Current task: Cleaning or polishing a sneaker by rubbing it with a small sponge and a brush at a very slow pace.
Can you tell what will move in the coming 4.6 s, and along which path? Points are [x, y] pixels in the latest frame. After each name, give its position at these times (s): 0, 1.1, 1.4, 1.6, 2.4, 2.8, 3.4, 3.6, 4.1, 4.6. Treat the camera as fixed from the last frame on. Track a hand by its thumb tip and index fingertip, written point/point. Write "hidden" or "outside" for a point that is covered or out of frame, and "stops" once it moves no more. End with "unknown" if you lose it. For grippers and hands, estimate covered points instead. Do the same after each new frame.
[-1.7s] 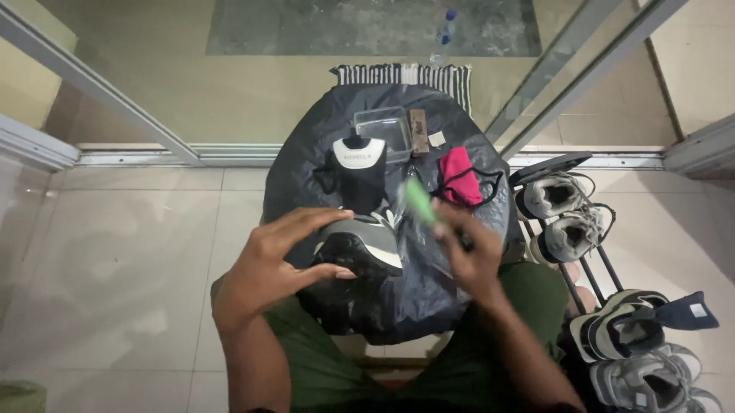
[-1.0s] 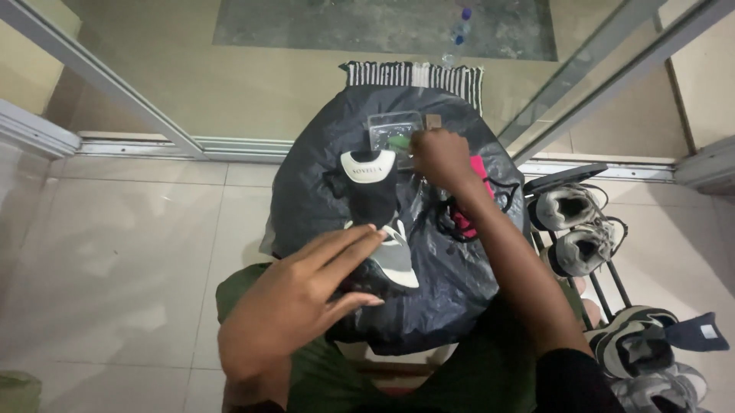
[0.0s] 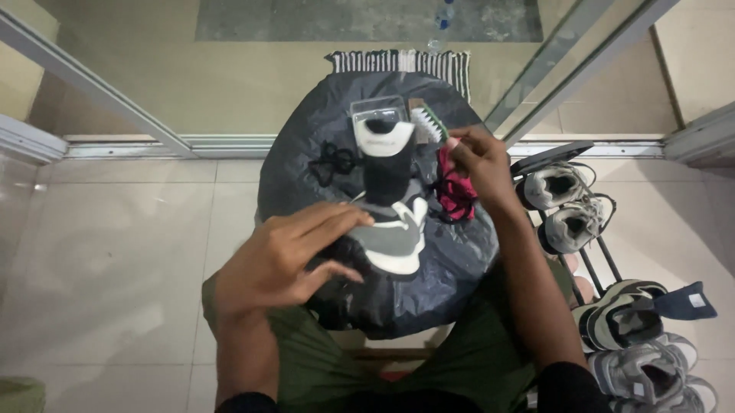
grey, black and white sneaker: [385, 220] [386, 204] [377, 209] [373, 205] [376, 201] [374, 206] [379, 205] [379, 204] [383, 204] [385, 209]
green scrub brush: [438, 128] [456, 120] [427, 138] [391, 185] [336, 226] [365, 227] [335, 232] [323, 230] [339, 230] [359, 234]
left hand: [352, 264]/[368, 221] [325, 227]/[330, 190] [302, 227]/[319, 198] [302, 227]/[320, 197] [333, 247]/[327, 210] [322, 250]/[326, 215] [331, 249]/[330, 215] [331, 250]/[330, 215] [325, 249]/[332, 217] [323, 250]/[333, 216]
right hand: [451, 141]/[445, 141] [469, 132]/[462, 125] [442, 154]/[434, 141] [402, 199]/[395, 179] [356, 229]/[348, 230] [388, 233]/[378, 233] [359, 252]/[341, 236] [345, 241]/[328, 233] [363, 242]/[354, 240] [379, 238]/[374, 243]

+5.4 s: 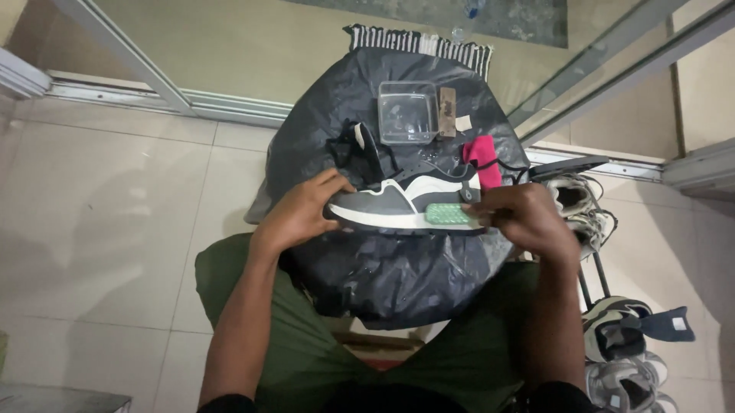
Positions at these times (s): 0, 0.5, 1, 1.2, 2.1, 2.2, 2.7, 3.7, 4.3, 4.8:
green scrub brush: [461, 213] [420, 209] [473, 210] [440, 211] [489, 211] [462, 214] [474, 215] [482, 213] [452, 216] [436, 215]
left hand: [339, 230]/[352, 195] [383, 231]/[387, 187] [392, 225]/[388, 185] [392, 226]/[390, 184] [393, 228]/[394, 184] stops
right hand: [479, 220]/[468, 215] [433, 220]/[428, 215] [489, 218]/[482, 216] [451, 214]/[444, 214] [490, 219]/[493, 216] [473, 218]/[463, 218] [483, 220]/[481, 224] [494, 218]/[493, 222] [471, 228]/[459, 222] [453, 219]/[447, 222]

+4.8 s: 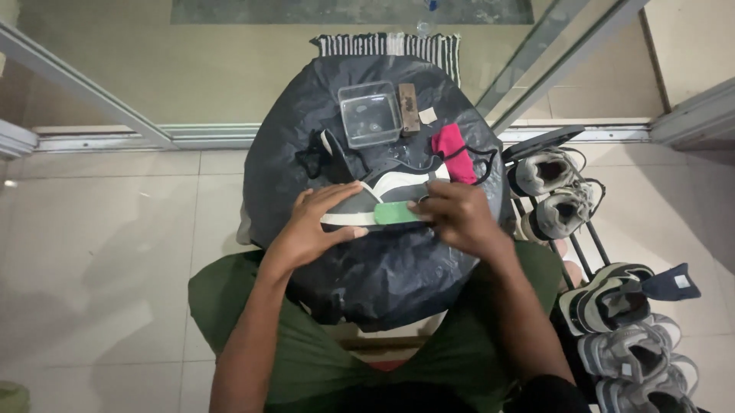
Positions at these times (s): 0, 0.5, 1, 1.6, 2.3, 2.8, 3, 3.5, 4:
green scrub brush: [407, 211] [415, 212] [445, 206] [465, 210] [399, 205] [442, 155] [408, 117] [375, 98] [375, 110]
left hand: [365, 233]/[363, 187] [365, 235]/[363, 188] [365, 232]/[363, 188] [366, 235]/[363, 191] [366, 235]/[361, 188] [366, 239]/[353, 188] [366, 246]/[355, 190] stops
right hand: [424, 213]/[418, 216] [448, 236]/[427, 217] [467, 218]/[453, 207] [469, 214]/[471, 213] [415, 205]/[408, 211] [454, 163]/[450, 158] [420, 128]/[413, 114] [389, 108]/[385, 106] [390, 114]/[386, 113]

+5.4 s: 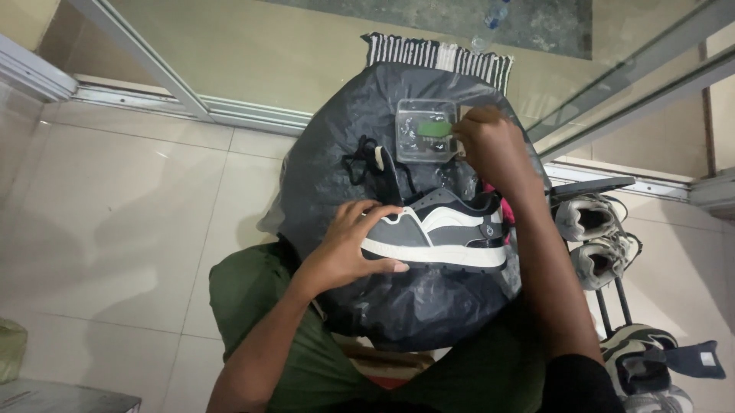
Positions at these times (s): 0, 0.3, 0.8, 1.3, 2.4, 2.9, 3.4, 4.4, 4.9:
green scrub brush: [443, 128] [451, 132] [439, 127] [445, 127] [455, 126] [453, 212] [441, 230] [413, 240] [425, 241]
left hand: [404, 271]/[400, 211] [404, 270]/[400, 209] [404, 271]/[400, 210] [406, 270]/[401, 210] [405, 271]/[401, 210] [403, 273]/[397, 210] [401, 277]/[380, 207] [398, 277]/[383, 214] [394, 279]/[382, 215]
right hand: [457, 135]/[456, 135] [466, 134]/[466, 135] [454, 132]/[451, 132] [458, 132]/[455, 129] [470, 131]/[469, 128] [474, 218]/[468, 210] [468, 235]/[461, 239] [442, 248]/[435, 257] [456, 258]/[441, 254]

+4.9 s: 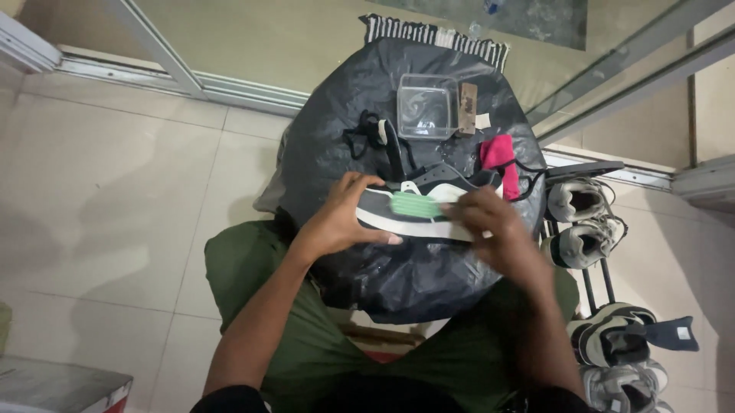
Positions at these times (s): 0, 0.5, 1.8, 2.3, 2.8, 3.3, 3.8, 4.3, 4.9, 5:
green scrub brush: [427, 208] [387, 201] [387, 198] [447, 205] [492, 200] [500, 206] [508, 206] [479, 204] [498, 199] [519, 201]
left hand: [396, 245]/[384, 185] [399, 243]/[363, 168] [399, 236]/[380, 184] stops
right hand: [457, 224]/[443, 220] [417, 214]/[400, 216] [406, 215]/[399, 209] [478, 220]/[457, 220] [519, 210]/[504, 215] [523, 211]/[515, 216] [534, 212]/[522, 218] [509, 209]/[495, 208] [524, 205]/[513, 206] [536, 208]/[531, 209]

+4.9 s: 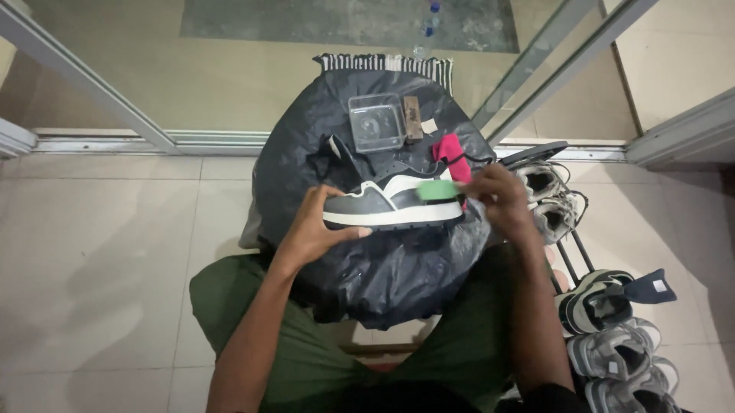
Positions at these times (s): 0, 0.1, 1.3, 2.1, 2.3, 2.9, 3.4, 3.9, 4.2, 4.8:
green scrub brush: [449, 189] [468, 188] [445, 187] [430, 188] [431, 187] [471, 184] [473, 197] [455, 198] [465, 187] [435, 197]
left hand: [367, 237]/[342, 199] [368, 237]/[343, 199] [368, 236]/[342, 199] [384, 231]/[360, 180] [416, 227]/[418, 168] [411, 237]/[419, 170] stops
right hand: [473, 190]/[463, 192] [485, 191]/[479, 192] [464, 191]/[457, 193] [450, 186]/[448, 189] [455, 183]/[444, 186] [482, 184]/[485, 183] [483, 193]/[482, 192] [466, 197]/[466, 185] [475, 188]/[478, 184] [451, 194]/[453, 188]

